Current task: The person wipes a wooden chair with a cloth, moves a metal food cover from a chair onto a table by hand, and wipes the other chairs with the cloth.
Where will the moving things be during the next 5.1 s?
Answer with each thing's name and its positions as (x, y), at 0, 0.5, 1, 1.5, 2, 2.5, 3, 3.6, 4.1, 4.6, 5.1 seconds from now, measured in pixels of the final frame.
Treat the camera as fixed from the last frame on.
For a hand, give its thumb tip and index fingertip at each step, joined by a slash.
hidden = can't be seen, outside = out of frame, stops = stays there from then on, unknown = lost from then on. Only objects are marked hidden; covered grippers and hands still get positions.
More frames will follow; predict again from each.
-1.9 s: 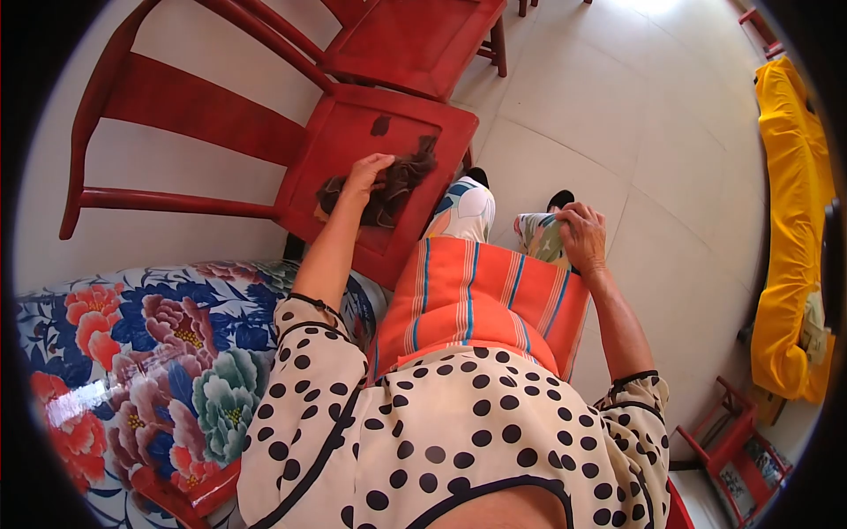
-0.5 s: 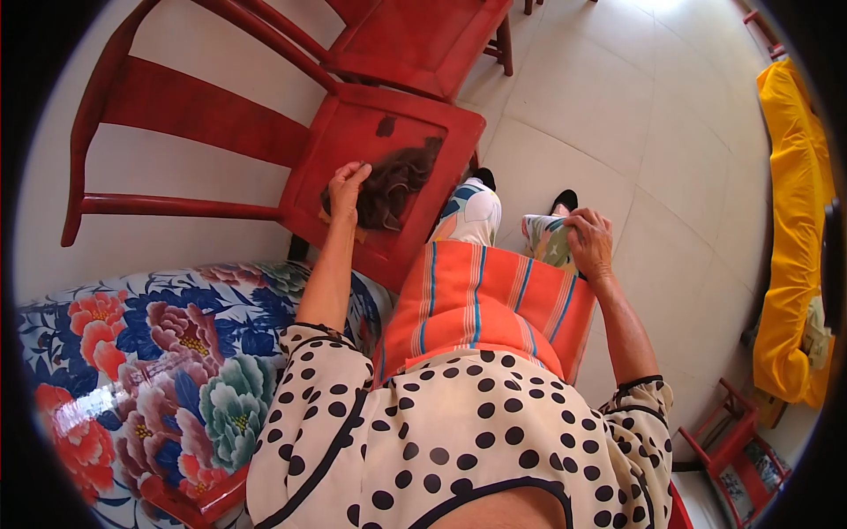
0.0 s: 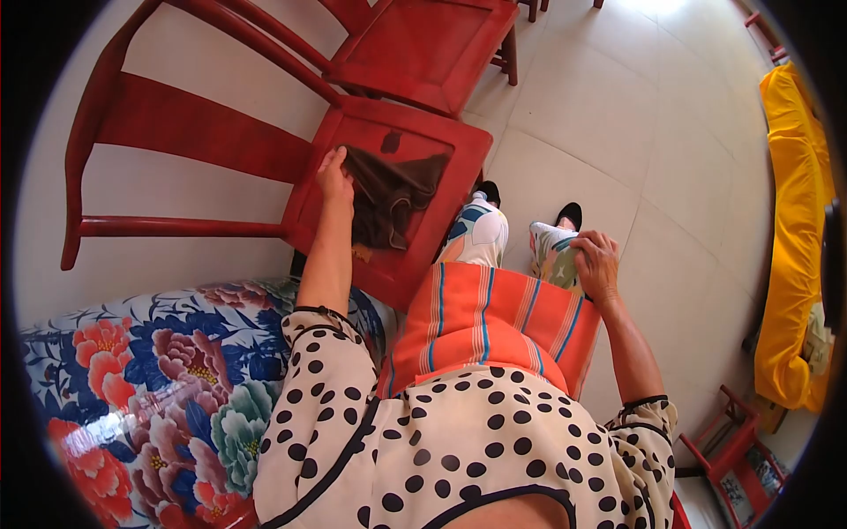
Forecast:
dark brown cloth: (386, 196) (386, 182) (378, 183) (379, 183) (379, 185) (381, 183) (393, 176) (369, 203) (365, 201) (373, 205) (374, 203)
left hand: (342, 148)/(340, 147) (353, 134)/(338, 117) (348, 137)/(343, 119) (346, 136)/(341, 117) (344, 136)/(340, 116) (348, 134)/(340, 117) (364, 122)/(353, 120) (425, 147)/(420, 147) (399, 139)/(398, 141) (431, 161)/(437, 152) (441, 167)/(447, 158)

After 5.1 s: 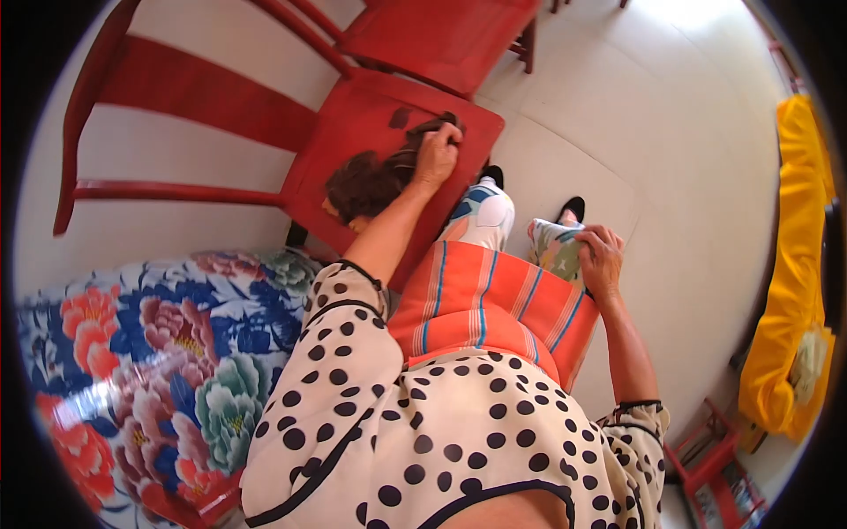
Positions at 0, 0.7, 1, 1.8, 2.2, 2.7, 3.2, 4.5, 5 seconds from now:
dark brown cloth: (377, 177) (370, 188) (389, 182) (375, 177) (362, 177) (355, 177) (356, 176) (379, 167) (380, 179)
left hand: (450, 146)/(457, 137) (436, 188)/(431, 178) (390, 155)/(379, 143) (336, 181)/(339, 162) (323, 196)/(312, 177) (308, 197)/(302, 187) (309, 199)/(310, 191) (371, 169)/(365, 168) (365, 193)/(361, 194)

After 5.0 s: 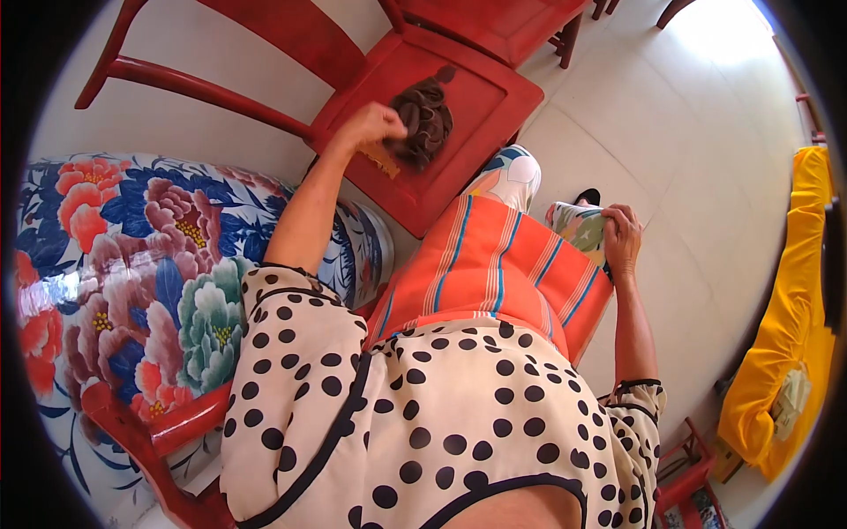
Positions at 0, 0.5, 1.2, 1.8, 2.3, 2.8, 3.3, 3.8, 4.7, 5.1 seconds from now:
dark brown cloth: (421, 122) (417, 133) (415, 95) (426, 107) (472, 95) (425, 155) (337, 181) (130, 33) outside hidden
left hand: (404, 133)/(399, 134) (430, 190)/(425, 186) (450, 119)/(444, 111) (437, 100)/(422, 70) (504, 103)/(490, 79) (445, 178)/(436, 150) (342, 160)/(320, 165) unknown

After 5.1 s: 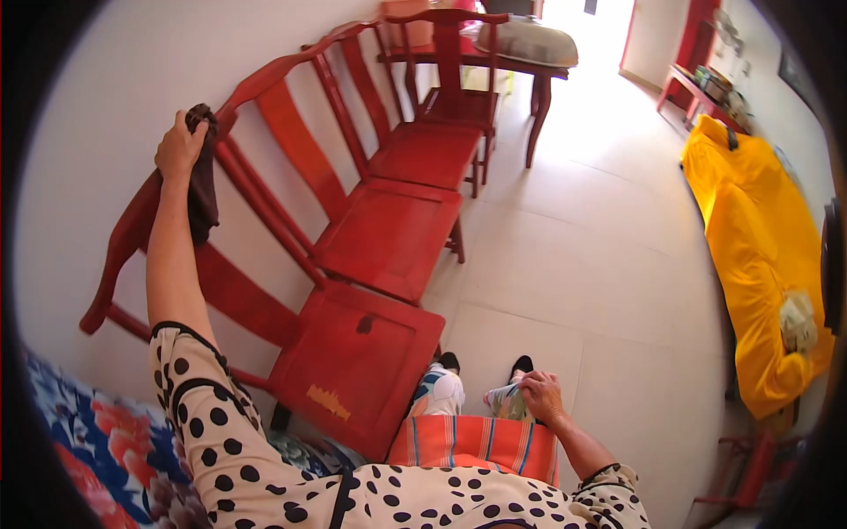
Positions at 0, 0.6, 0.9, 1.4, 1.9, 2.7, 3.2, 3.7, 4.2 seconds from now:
dark brown cloth: (203, 172) (223, 162) (218, 168) (220, 170) (380, 315) (394, 352) (378, 400) (421, 350) (434, 319)
left hand: (203, 121)/(184, 118) (227, 108)/(208, 97) (227, 111)/(214, 99) (226, 113)/(209, 104) (377, 295)/(357, 275) (401, 368)/(395, 349) (390, 416)/(380, 394) (417, 361)/(430, 341) (440, 332)/(440, 307)

